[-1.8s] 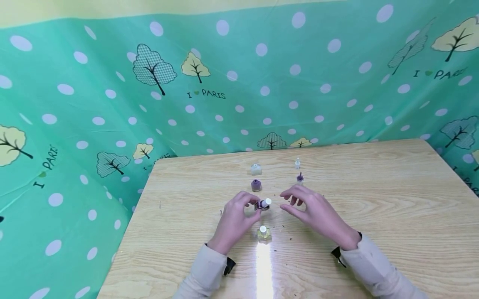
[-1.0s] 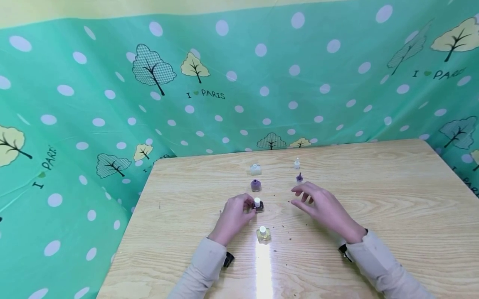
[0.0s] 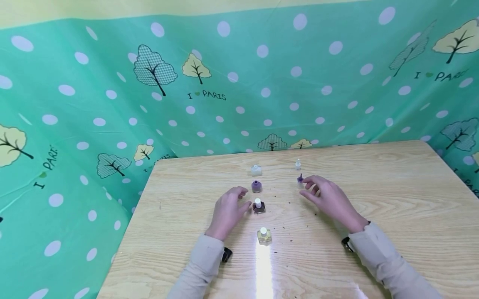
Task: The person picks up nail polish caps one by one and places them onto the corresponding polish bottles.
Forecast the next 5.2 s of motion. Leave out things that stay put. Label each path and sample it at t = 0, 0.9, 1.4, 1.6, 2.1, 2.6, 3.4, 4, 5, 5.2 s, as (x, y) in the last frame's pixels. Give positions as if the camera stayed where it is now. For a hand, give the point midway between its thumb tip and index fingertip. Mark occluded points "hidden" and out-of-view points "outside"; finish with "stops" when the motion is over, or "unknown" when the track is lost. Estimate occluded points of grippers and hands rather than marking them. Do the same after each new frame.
purple nail polish bottle: (257, 187) (257, 187) (257, 186) (257, 186) (257, 187) (250, 185) (248, 184) (252, 189) (261, 196) (261, 196)
white cap with purple brush: (300, 180) (300, 180) (300, 181) (301, 181) (301, 181) (304, 180) (299, 178) (291, 186) (281, 192) (278, 194)
left hand: (247, 199) (250, 189) (252, 189) (253, 189) (254, 189) (248, 188) (246, 187) (250, 192) (259, 198) (261, 199)
right hand: (300, 189) (297, 185) (298, 185) (298, 185) (299, 186) (301, 185) (297, 186) (289, 191) (279, 196) (278, 197)

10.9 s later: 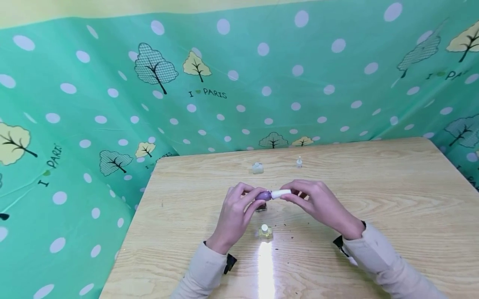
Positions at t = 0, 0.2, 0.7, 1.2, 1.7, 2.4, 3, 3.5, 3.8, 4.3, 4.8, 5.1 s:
right hand: (280, 198) (283, 200) (285, 198) (286, 196) (288, 201) (285, 198) (289, 202) (285, 200) (285, 200) (284, 201) (283, 197) (279, 194)

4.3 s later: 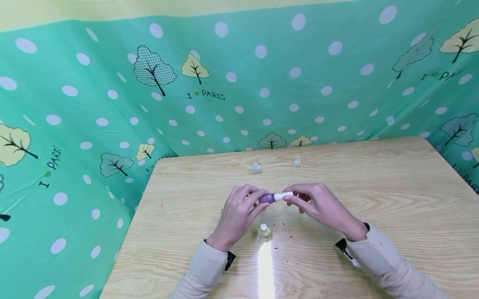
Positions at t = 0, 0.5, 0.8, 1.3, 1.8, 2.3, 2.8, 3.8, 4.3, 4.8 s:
purple nail polish bottle: (266, 199) (267, 197) (266, 195) (260, 188) (255, 183) (256, 185) stops
white cap with purple brush: (281, 196) (281, 194) (279, 191) (269, 183) (258, 177) stops
left hand: (266, 201) (267, 200) (267, 198) (260, 190) (253, 184) (254, 187) (255, 189) (246, 177) (248, 169) (253, 168)
right hand: (282, 200) (281, 196) (277, 193) (278, 186) (283, 180) (291, 180) (298, 178) (299, 169) (297, 167) (295, 167)

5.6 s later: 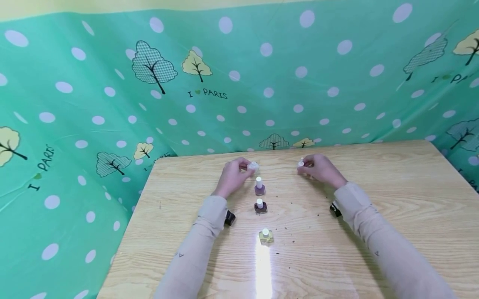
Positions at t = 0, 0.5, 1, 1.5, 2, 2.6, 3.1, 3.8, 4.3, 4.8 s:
white nail polish bottle: (253, 167) (251, 169) (251, 175) (254, 184) (259, 191) (260, 196) (261, 195) (263, 195) (264, 196) (267, 197)
white cap with white brush: (301, 164) (302, 167) (300, 172) (293, 178) (290, 184) (287, 189) (286, 190) (287, 190) (285, 193) (282, 194)
left hand: (250, 168) (249, 169) (249, 176) (253, 185) (259, 192) (262, 196) (264, 196) (264, 197) (265, 198) (269, 199)
right hand: (297, 168) (299, 171) (296, 174) (290, 180) (285, 186) (283, 191) (282, 193) (283, 196) (279, 197) (275, 199)

